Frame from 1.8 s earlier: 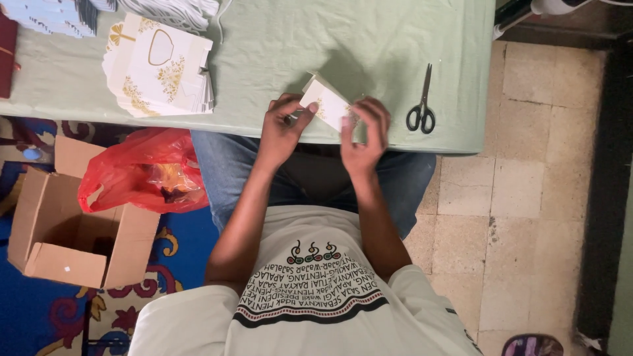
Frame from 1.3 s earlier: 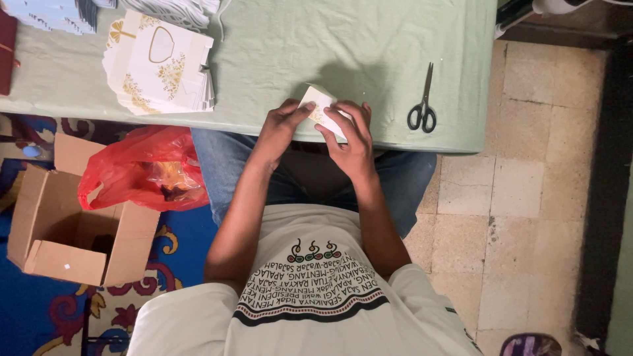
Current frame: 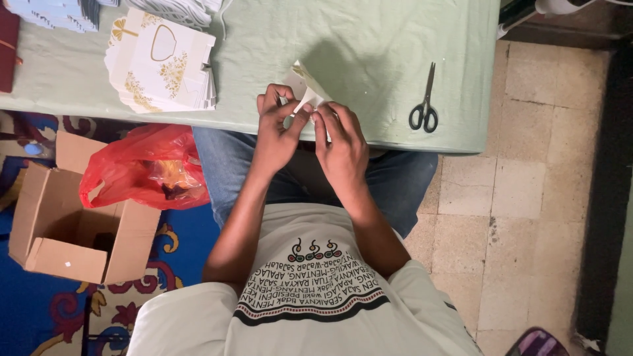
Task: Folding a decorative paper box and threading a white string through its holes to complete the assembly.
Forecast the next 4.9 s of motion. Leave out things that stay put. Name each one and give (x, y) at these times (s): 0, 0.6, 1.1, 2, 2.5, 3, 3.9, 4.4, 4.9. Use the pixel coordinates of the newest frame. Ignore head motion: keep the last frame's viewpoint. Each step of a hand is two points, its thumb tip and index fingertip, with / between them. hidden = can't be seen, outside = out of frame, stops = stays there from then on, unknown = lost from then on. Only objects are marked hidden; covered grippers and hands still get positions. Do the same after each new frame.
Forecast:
white and gold paper box: (309, 92) (307, 90) (307, 89) (308, 89) (305, 87) (304, 87) (302, 83) (314, 91) (324, 77)
left hand: (309, 105)/(308, 119) (309, 102)/(309, 115) (310, 102)/(310, 116) (307, 103)/(305, 115) (309, 105)/(307, 116) (307, 104)/(308, 114) (301, 96)/(301, 114) (309, 101)/(303, 109) (316, 112)/(327, 92)
right hand: (314, 115)/(317, 107) (316, 112)/(322, 106) (318, 113)/(321, 106) (312, 112)/(318, 107) (316, 112)/(319, 108) (314, 109)/(319, 108) (309, 106)/(312, 100) (351, 100)/(356, 90) (315, 115)/(343, 82)

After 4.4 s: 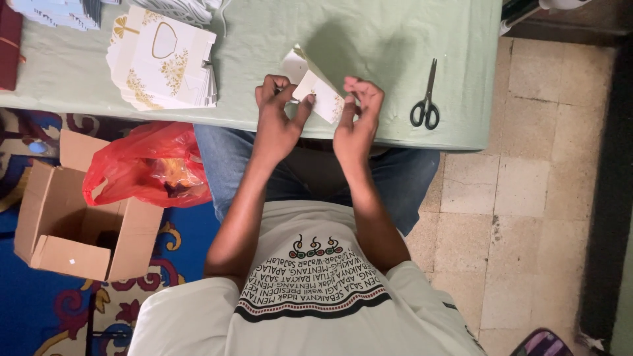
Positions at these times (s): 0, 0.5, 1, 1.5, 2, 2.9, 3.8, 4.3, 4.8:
white and gold paper box: (315, 87) (325, 73) (331, 69) (328, 70) (340, 75) (333, 80) (323, 87) (319, 85) (316, 84)
knotted white string: hidden hidden hidden (295, 108) (304, 146) (307, 101) (293, 104) (287, 106) (280, 107)
left hand: (310, 97)/(304, 105) (316, 108)/(328, 88) (303, 96)/(309, 101) (317, 102)/(307, 100) (306, 104)/(316, 97) (321, 97)/(323, 94) (310, 106)/(311, 103) (306, 109)/(305, 105) (297, 104)/(301, 100)
right hand: (352, 96)/(357, 86) (316, 112)/(344, 78) (314, 105)/(348, 83) (321, 101)/(334, 75) (333, 97)/(335, 96) (334, 103)/(331, 99) (324, 110)/(314, 107) (316, 111)/(314, 110) (313, 108)/(311, 105)

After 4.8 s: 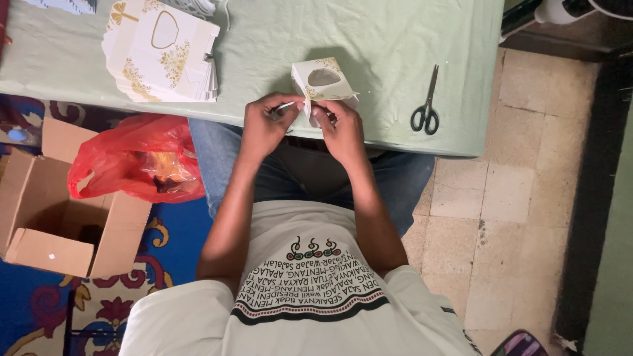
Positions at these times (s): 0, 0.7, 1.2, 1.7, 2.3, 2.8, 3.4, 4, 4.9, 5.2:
white and gold paper box: (322, 84) (321, 83) (318, 81) (316, 82) (311, 75) (297, 59) (262, 11) stops
knotted white string: (285, 106) (288, 110) (284, 108) (285, 107) (288, 139) hidden hidden hidden hidden hidden
left hand: (302, 104)/(306, 100) (303, 106)/(305, 102) (295, 104)/(298, 102) (296, 105)/(295, 101) (293, 105)/(293, 98) (268, 103)/(274, 102) (251, 83)/(260, 84) (240, 76)/(248, 77) (227, 40)/(220, 10) (227, 30)/(223, 8)
right hand: (317, 108)/(315, 105) (314, 107)/(310, 102) (311, 105)/(307, 99) (307, 106)/(306, 100) (301, 103)/(307, 105) (301, 94)/(300, 89) (324, 78)/(318, 71) (317, 93)/(314, 91) (302, 102)/(295, 104) (298, 108)/(292, 110)

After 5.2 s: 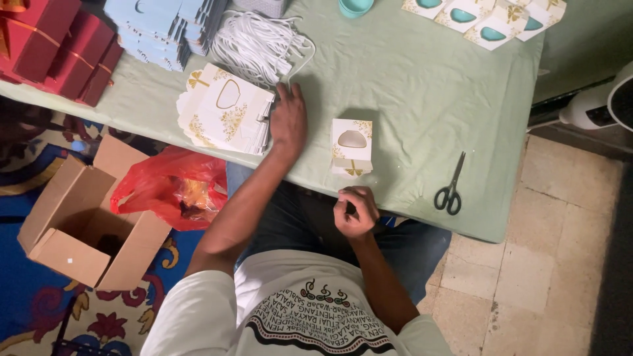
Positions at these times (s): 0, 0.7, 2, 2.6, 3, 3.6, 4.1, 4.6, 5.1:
white string: (307, 59) (322, 72) (315, 80) (318, 78) (326, 53) (351, 64) (307, 87) (307, 93) (309, 95)
left hand: (292, 110)/(293, 93) (320, 92)/(318, 87) (274, 61)/(278, 59) (278, 59)/(277, 60) (292, 47)/(290, 49) (297, 62)/(296, 61) (274, 75)/(292, 64) (276, 71)/(289, 68) (275, 72)/(287, 69)
right hand: (346, 192)/(340, 194) (350, 191)/(345, 191) (319, 79)/(320, 80) (317, 82)/(332, 85) (330, 64)/(325, 72) (355, 78)/(350, 85) (299, 69)/(294, 48) (298, 68)/(298, 71) (310, 77)/(301, 78)

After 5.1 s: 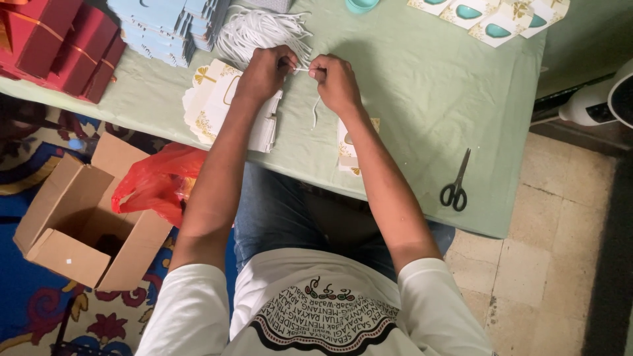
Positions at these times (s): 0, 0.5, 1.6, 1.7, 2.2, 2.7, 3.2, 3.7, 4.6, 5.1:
white and gold paper box: (350, 147) (350, 147) (350, 147) (350, 147) (350, 147) (370, 144) (382, 129) (375, 136) stops
white string: (318, 91) (315, 93) (346, 82) (344, 76) (411, 175) (414, 189) (394, 160) (424, 179) (402, 179) (400, 179)
left hand: (284, 67)/(296, 65) (283, 70)/(296, 69) (287, 71)/(302, 60) (290, 70)/(302, 59) (307, 105)/(345, 90) (347, 160)/(374, 130) (383, 152)/(364, 131) (376, 148)/(366, 120) (369, 141)/(371, 141) (372, 145)/(376, 140)
right hand: (319, 73)/(310, 74) (327, 79)/(313, 79) (350, 55)/(348, 56) (359, 55)/(356, 54) (444, 172)/(438, 168) (444, 210)/(434, 214) (395, 166)/(391, 165) (390, 152)/(384, 153) (380, 155)/(379, 151) (380, 157)/(379, 154)

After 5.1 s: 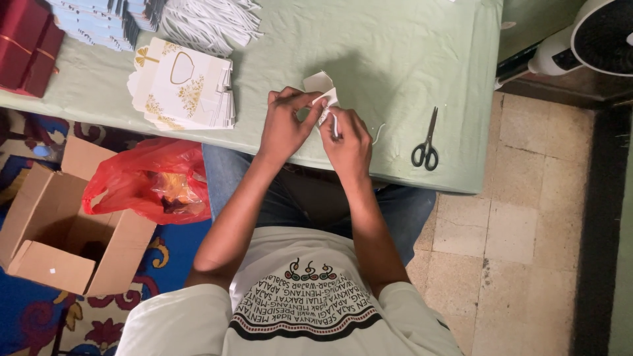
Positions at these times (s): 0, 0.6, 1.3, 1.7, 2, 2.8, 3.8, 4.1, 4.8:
white and gold paper box: (321, 97) (323, 97) (324, 116) (326, 113) (329, 108) (349, 111) (342, 108) (344, 108) (340, 99)
white string: (354, 135) (348, 127) (350, 130) (336, 104) (335, 104) (373, 123) (379, 120) (366, 117) (372, 120)
left hand: (322, 104)/(325, 98) (324, 99)/(328, 113) (322, 113)/(324, 106) (325, 111)/(321, 99) (326, 97)/(318, 89) (340, 109)/(336, 105) (354, 106)/(356, 96) (348, 93)/(353, 92) (341, 103)/(348, 104)
right hand: (332, 116)/(329, 111) (335, 113)/(336, 113) (330, 115)/(330, 111) (334, 114)/(338, 104) (339, 115)/(340, 109) (370, 123)/(367, 110) (352, 108)/(349, 106) (348, 112)/(352, 107) (351, 110)/(350, 98)

